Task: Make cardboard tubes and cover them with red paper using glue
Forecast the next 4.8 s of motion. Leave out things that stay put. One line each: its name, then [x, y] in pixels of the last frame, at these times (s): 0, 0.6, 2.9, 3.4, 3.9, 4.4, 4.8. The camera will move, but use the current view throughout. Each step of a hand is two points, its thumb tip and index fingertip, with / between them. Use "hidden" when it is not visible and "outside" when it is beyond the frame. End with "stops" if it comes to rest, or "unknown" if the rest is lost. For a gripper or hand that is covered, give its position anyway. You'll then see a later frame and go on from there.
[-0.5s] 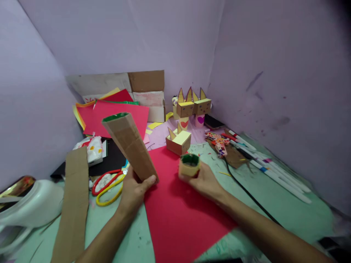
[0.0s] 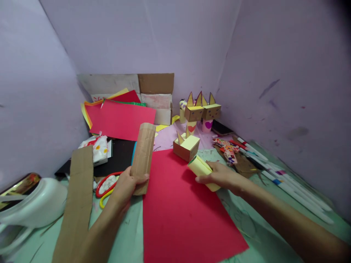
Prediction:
long brown cardboard tube: [143, 158] [145, 161] hidden [159, 159] [142, 166] [133, 180] [138, 161]
short yellow-covered tube: [203, 172] [192, 132] [194, 152] [180, 184] [172, 184] stops
right hand: [196, 178]/[198, 173] [188, 140]/[186, 134] [184, 155]/[186, 149] [173, 200]/[173, 179] [174, 200]/[169, 183] [175, 199]/[170, 185] [173, 201]/[170, 186]

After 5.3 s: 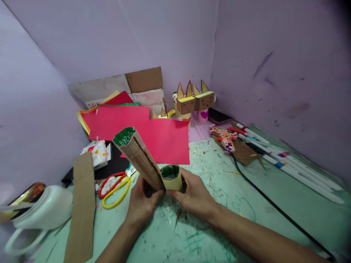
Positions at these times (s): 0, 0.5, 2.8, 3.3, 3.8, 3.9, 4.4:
long brown cardboard tube: [139, 159] [135, 165] hidden hidden [132, 162] [134, 163] [138, 162]
black pen: [256, 148] [256, 148] [256, 148] [259, 141] [263, 162] [238, 170] [224, 150]
right hand: [168, 192]/[167, 178] [170, 192]/[165, 180] [261, 146]/[262, 148] [271, 148]/[274, 147] [280, 163]/[271, 161] [249, 170]/[244, 170] [209, 149]/[214, 160]

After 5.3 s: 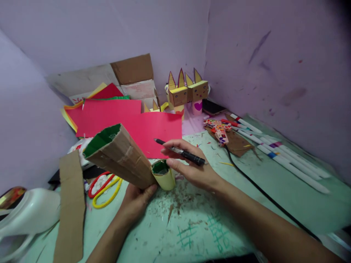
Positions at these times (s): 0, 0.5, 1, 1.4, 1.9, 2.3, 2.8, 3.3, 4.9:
long brown cardboard tube: [121, 157] [126, 159] [131, 160] [127, 160] [125, 161] [122, 159] [121, 162] stops
black pen: [180, 152] [173, 162] [176, 163] [177, 162] [176, 166] [176, 168] [177, 168] [175, 169] [198, 150]
left hand: [158, 182]/[155, 171] [149, 188]/[149, 178] [153, 192]/[151, 184] [154, 191]/[153, 185] [155, 191]/[153, 183] [165, 186]/[159, 171] [168, 185]/[159, 171] [167, 184]/[159, 167] [166, 185]/[158, 174]
right hand: [166, 163]/[164, 149] [166, 186]/[159, 156] [173, 184]/[160, 160] [169, 186]/[161, 161] [168, 187]/[161, 162] [167, 189]/[159, 166] [165, 190]/[159, 167] [165, 189]/[158, 167] [183, 150]/[175, 144]

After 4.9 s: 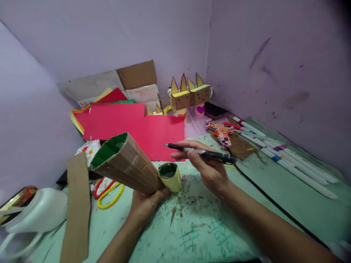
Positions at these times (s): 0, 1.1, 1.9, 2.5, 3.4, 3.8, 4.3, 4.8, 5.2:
long brown cardboard tube: [126, 164] [127, 164] [132, 159] stops
black pen: [200, 153] [197, 157] [198, 157] [195, 157] [190, 156] stops
right hand: [186, 152]/[178, 147] [183, 154]/[174, 150] [191, 152]/[178, 157] [173, 158]/[174, 163] [169, 157]/[173, 167] [169, 158]/[175, 168] [169, 157]/[175, 168] [168, 154]/[172, 165] [169, 157]/[174, 168]

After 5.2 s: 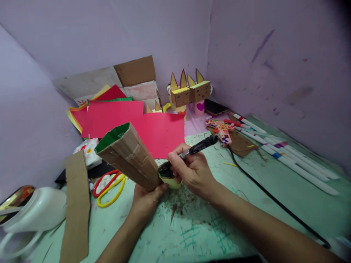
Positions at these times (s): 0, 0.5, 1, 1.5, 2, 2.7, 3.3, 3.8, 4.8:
long brown cardboard tube: [128, 157] [129, 157] [129, 157] [125, 155] [129, 161] [147, 176] [149, 178] [150, 182] [151, 183]
short yellow-covered tube: [169, 176] [169, 176] [169, 176] [169, 176] [167, 176] [166, 152] [167, 157] [167, 159] [167, 160]
black pen: [190, 152] [190, 152] [190, 152] [204, 145] [180, 167] [190, 148] [187, 152] [182, 158] [185, 148]
left hand: [171, 181]/[165, 172] [170, 182]/[165, 172] [170, 182]/[166, 172] [164, 181]/[160, 170] [146, 183]/[151, 170] [147, 175]/[155, 171] [150, 175]/[159, 170] [152, 182]/[160, 164] [154, 181]/[162, 159]
right hand: [168, 154]/[174, 166] [169, 154]/[174, 165] [169, 153]/[172, 164] [190, 139]/[183, 143] [169, 199]/[163, 159] [162, 149]/[166, 138] [159, 151]/[167, 143] [159, 152]/[168, 142] [156, 156]/[155, 154]

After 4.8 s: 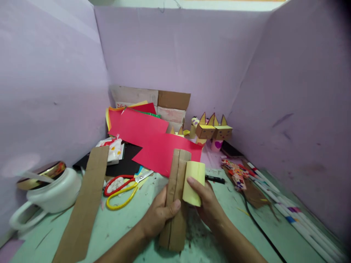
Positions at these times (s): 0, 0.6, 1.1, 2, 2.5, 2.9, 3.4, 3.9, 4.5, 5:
long brown cardboard tube: [176, 200] [175, 198] [175, 198] [163, 173] [162, 176] [160, 170] [164, 173] [158, 171] [155, 175] [157, 173]
short yellow-covered tube: [194, 183] [192, 180] [192, 180] [190, 188] [184, 201] [181, 201] [182, 196] [182, 198] [184, 201] [182, 202]
black pen: [214, 179] [212, 178] [210, 179] [211, 184] [201, 190] [197, 194] [199, 194] [201, 199] [203, 207] [203, 214]
left hand: [184, 199]/[186, 181] [179, 188]/[183, 182] [178, 189]/[182, 184] [166, 181]/[164, 169] [162, 175]/[163, 172] [164, 178]/[162, 169] [172, 194]/[171, 179] [175, 203]/[175, 191] [171, 216]/[171, 204] [173, 220]/[171, 212]
right hand: [187, 177]/[180, 174] [187, 174]/[182, 173] [186, 174]/[182, 175] [184, 193]/[191, 170] [178, 202]/[184, 174] [175, 205]/[181, 176] [174, 211]/[181, 181] [174, 215]/[181, 188] [189, 221]/[189, 196] [187, 222]/[188, 201]

